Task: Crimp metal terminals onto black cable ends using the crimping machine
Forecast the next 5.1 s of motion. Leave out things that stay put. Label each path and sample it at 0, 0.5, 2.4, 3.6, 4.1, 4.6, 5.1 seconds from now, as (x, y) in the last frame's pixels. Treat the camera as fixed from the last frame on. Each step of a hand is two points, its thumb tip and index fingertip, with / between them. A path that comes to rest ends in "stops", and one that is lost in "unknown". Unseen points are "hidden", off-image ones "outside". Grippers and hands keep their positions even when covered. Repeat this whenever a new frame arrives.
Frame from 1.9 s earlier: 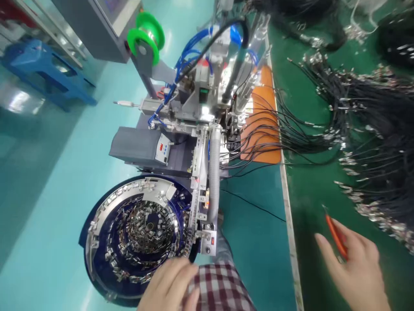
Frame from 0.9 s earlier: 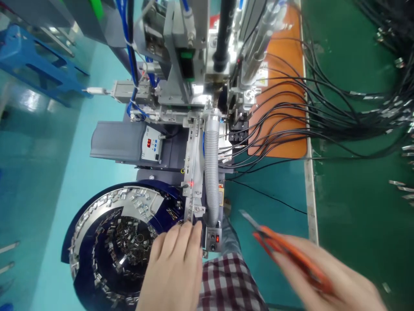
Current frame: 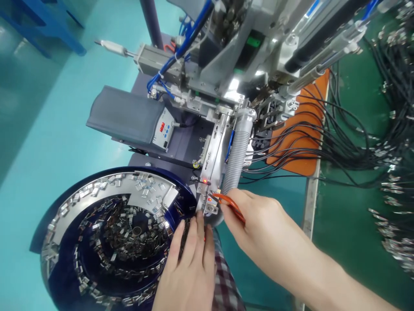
orange-handled pliers: (226, 203) (228, 210) (360, 276) stops
left hand: (216, 257)/(213, 225) (215, 263)/(213, 227) (217, 235)/(213, 220) (216, 235)/(213, 216) (218, 216)/(223, 212) (213, 217)/(214, 206) (204, 253)/(210, 238)
right hand: (229, 204)/(235, 220) (232, 214)/(235, 227) (243, 225)/(220, 219) (228, 206)/(203, 199) (227, 206)/(206, 196) (230, 205)/(209, 193) (231, 204)/(205, 197)

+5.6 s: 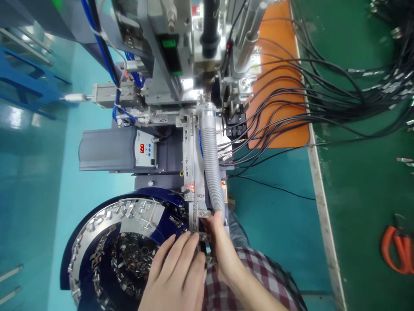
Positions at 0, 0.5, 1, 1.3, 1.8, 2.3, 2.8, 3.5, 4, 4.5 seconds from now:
left hand: (196, 271)/(203, 256) (207, 261)/(204, 247) (206, 252)/(203, 237) (204, 252)/(202, 240) (200, 247)/(201, 246) (200, 246)/(201, 243) (197, 246)/(200, 238) (194, 228)/(202, 217) (198, 257)/(203, 240) (190, 243)/(193, 232)

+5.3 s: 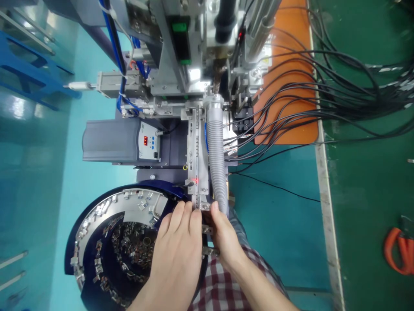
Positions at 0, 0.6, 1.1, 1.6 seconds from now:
left hand: (192, 227)/(199, 212) (194, 225)/(199, 212) (187, 222)/(195, 197) (189, 232)/(199, 212)

